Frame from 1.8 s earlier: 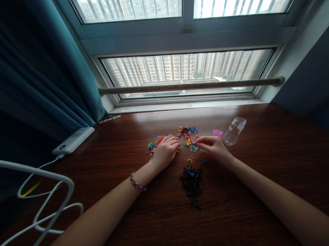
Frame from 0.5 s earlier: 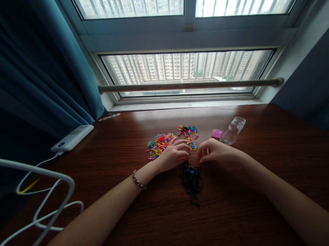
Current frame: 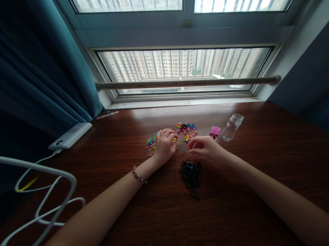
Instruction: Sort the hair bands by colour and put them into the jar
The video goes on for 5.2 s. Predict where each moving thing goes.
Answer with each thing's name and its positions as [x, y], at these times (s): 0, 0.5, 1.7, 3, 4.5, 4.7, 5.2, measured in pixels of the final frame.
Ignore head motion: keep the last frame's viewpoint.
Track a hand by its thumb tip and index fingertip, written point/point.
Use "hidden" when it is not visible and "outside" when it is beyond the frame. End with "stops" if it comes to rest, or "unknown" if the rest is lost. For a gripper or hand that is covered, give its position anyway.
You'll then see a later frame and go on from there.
pile of colourful hair bands: [155, 143] [155, 143] [155, 143] [162, 139] [154, 141] stops
left hand: [174, 141]/[179, 140] [190, 169]/[189, 167] [190, 159]/[187, 159] [167, 132]/[163, 122] [174, 138]/[176, 133] [177, 139]/[178, 137] [172, 135]/[173, 134]
right hand: [189, 152]/[190, 150] [195, 167]/[195, 168] [194, 170]/[195, 167] [179, 142]/[175, 136] [185, 143]/[173, 144] [188, 137]/[178, 138] [188, 135]/[180, 134]

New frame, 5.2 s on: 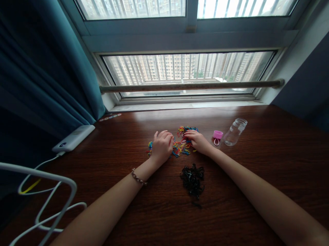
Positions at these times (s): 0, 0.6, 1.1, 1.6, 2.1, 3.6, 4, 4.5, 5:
small bunch of mixed hair bands: [186, 140] [187, 142] [187, 142] [187, 141] [188, 146] [191, 144] stops
left hand: [174, 139]/[175, 138] [182, 143]/[181, 139] [187, 146]/[185, 145] [198, 182]/[197, 179] [182, 145]/[184, 144] [181, 148]/[186, 148] [180, 143]/[182, 141] [180, 139]/[178, 136] [190, 153]/[191, 150]
right hand: [190, 139]/[182, 138] [187, 141]/[183, 138] [188, 142]/[187, 139] [187, 134]/[184, 128] [197, 145]/[190, 140] [199, 145]/[192, 144] [203, 141]/[197, 140] [201, 141]/[201, 140] [202, 139]/[202, 136]

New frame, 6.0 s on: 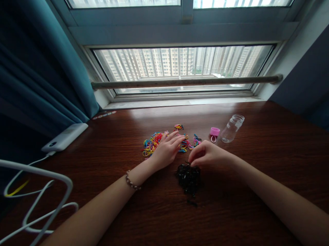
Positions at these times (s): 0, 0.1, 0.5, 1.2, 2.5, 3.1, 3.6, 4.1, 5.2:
small bunch of mixed hair bands: [189, 143] [189, 143] [189, 143] [186, 143] [181, 144] [186, 143] stops
left hand: [180, 147]/[186, 140] [179, 147]/[187, 140] [177, 146]/[183, 141] [174, 144]/[178, 144] [178, 143]/[176, 141] [192, 174]/[191, 174] [177, 144]/[181, 142] [181, 146]/[182, 144] [183, 149]/[183, 136]
right hand: [193, 166]/[190, 164] [192, 165]/[189, 163] [196, 147]/[195, 148] [196, 138]/[196, 137] [192, 147]/[184, 144] [193, 142]/[189, 138] [194, 140]/[197, 141] [197, 150]/[199, 148] [201, 138]/[199, 137]

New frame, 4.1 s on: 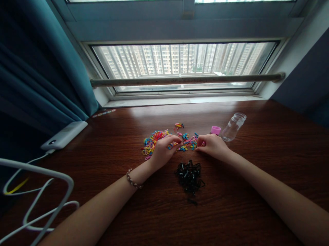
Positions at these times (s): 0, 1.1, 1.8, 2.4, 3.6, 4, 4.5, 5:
left hand: [182, 145]/[182, 143] [184, 147]/[183, 134] [176, 141]/[177, 136] [176, 143]/[175, 144] [176, 142]/[177, 142] [175, 141]/[175, 142] [179, 144]/[180, 144] [188, 175]/[191, 175]
right hand: [197, 148]/[199, 146] [202, 137]/[200, 135] [199, 137]/[198, 134] [193, 144]/[190, 146] [193, 146]/[185, 141] [193, 145]/[188, 145] [192, 147]/[185, 141] [192, 146]/[189, 143]

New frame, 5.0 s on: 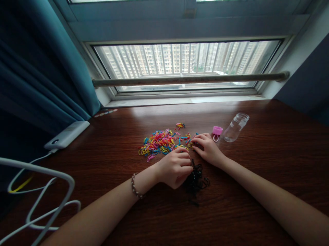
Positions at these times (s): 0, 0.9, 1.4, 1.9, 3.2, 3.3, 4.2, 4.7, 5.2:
pile of colourful hair bands: [159, 143] [157, 142] [150, 142] [158, 142] stops
left hand: [189, 176]/[192, 176] [171, 139]/[176, 134] [174, 141]/[175, 132] [173, 140]/[176, 134] [179, 154]/[183, 156] [177, 158]/[181, 160] [171, 149]/[172, 149] [174, 188]/[173, 190] [180, 178]/[181, 177]
right hand: [194, 146]/[190, 144] [194, 146]/[190, 145] [177, 133]/[173, 128] [187, 131]/[184, 132] [208, 158]/[206, 159] [207, 159]/[206, 161] [200, 159]/[201, 162] [195, 153]/[195, 153] [198, 143]/[195, 137]

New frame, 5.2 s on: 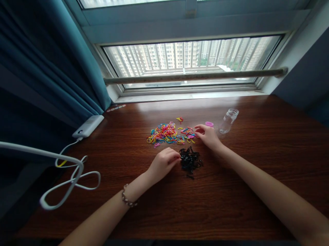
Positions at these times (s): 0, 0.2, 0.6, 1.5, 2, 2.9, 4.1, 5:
pile of colourful hair bands: [165, 134] [170, 133] [176, 131] [174, 131] [174, 131] [178, 132] [179, 132] [170, 132]
left hand: [179, 158]/[180, 158] [172, 144]/[169, 133] [172, 129]/[172, 128] [178, 121]/[179, 120] [175, 121]/[180, 115] [174, 130]/[177, 128] [179, 122]/[182, 122] [166, 127]/[167, 119]
right hand: [195, 133]/[193, 128] [192, 140]/[190, 131] [186, 122]/[186, 121] [191, 118]/[187, 118] [185, 125]/[182, 124] [193, 116]/[191, 116] [190, 117]/[190, 117] [175, 136]/[171, 132]

